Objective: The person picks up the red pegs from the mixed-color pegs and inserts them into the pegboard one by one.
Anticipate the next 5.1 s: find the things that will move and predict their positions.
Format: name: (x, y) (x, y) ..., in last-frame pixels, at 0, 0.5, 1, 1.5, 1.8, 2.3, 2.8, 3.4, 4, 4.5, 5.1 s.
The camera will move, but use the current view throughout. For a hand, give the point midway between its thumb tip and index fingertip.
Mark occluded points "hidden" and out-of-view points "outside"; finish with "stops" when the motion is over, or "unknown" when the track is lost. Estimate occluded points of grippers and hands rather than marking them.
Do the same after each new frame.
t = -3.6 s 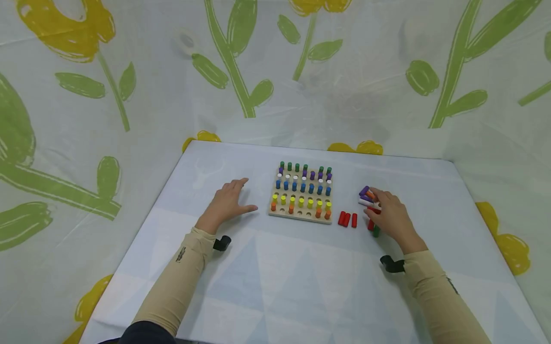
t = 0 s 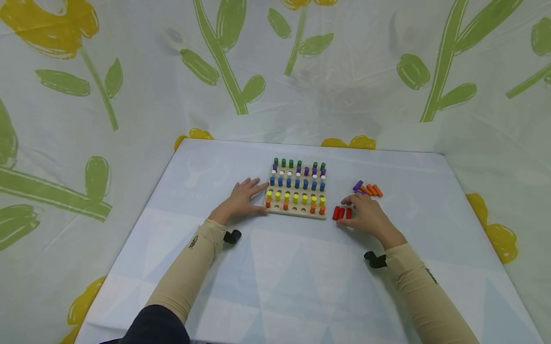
red peg: (341, 213) (341, 213) (342, 212) (344, 210) (344, 209) (345, 207) (345, 205) (346, 201) stops
right hand: (338, 214) (341, 217) (341, 216) (341, 214) (343, 213) (344, 211) (343, 209) (341, 201) stops

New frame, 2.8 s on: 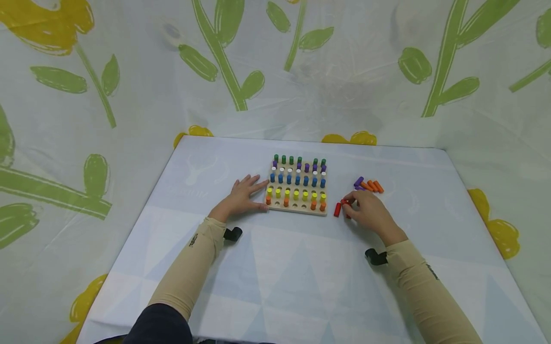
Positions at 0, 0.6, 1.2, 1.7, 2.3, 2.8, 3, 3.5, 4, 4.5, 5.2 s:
red peg: (345, 202) (346, 197) (344, 197) (344, 196) (343, 196) (341, 195) (341, 195) (338, 194) (334, 191) (328, 189) (321, 187)
right hand: (344, 206) (342, 198) (341, 199) (342, 199) (341, 198) (340, 195) (340, 195) (338, 192) (335, 190) (329, 187) (321, 186)

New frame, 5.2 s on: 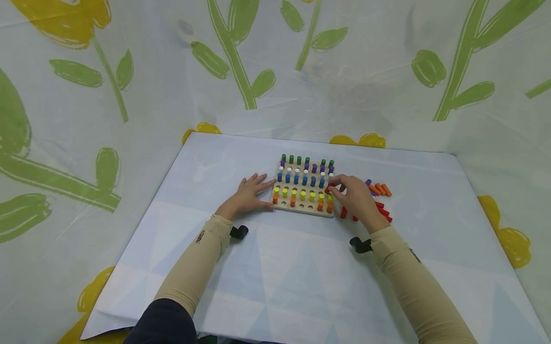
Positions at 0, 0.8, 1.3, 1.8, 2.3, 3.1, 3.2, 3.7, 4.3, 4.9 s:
red peg: (329, 188) (320, 188) (314, 186) (309, 186) (304, 185) (297, 185) (296, 185) (290, 184) (285, 182) (282, 182)
right hand: (329, 187) (320, 186) (313, 184) (308, 184) (303, 185) (295, 184) (295, 184) (289, 183) (282, 182) (279, 182)

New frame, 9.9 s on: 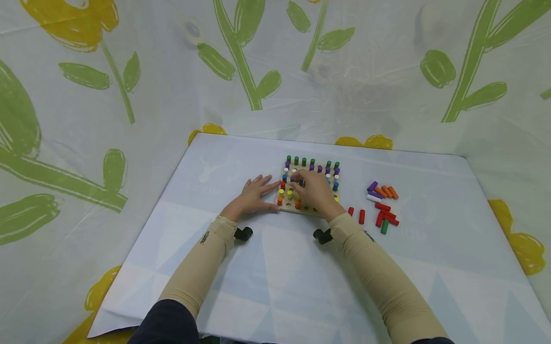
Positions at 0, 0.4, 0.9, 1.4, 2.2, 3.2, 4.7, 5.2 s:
right hand: (289, 182) (291, 182) (294, 181) (297, 181) (301, 181) (308, 182) (320, 184) (323, 185)

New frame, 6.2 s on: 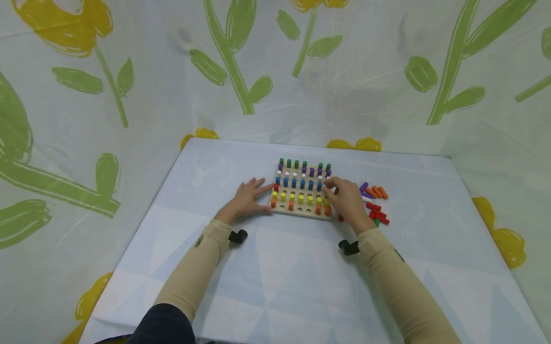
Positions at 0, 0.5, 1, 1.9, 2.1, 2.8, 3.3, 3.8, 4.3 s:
right hand: (322, 187) (326, 190) (331, 191) (335, 197) (336, 198) (335, 207) (336, 211) stops

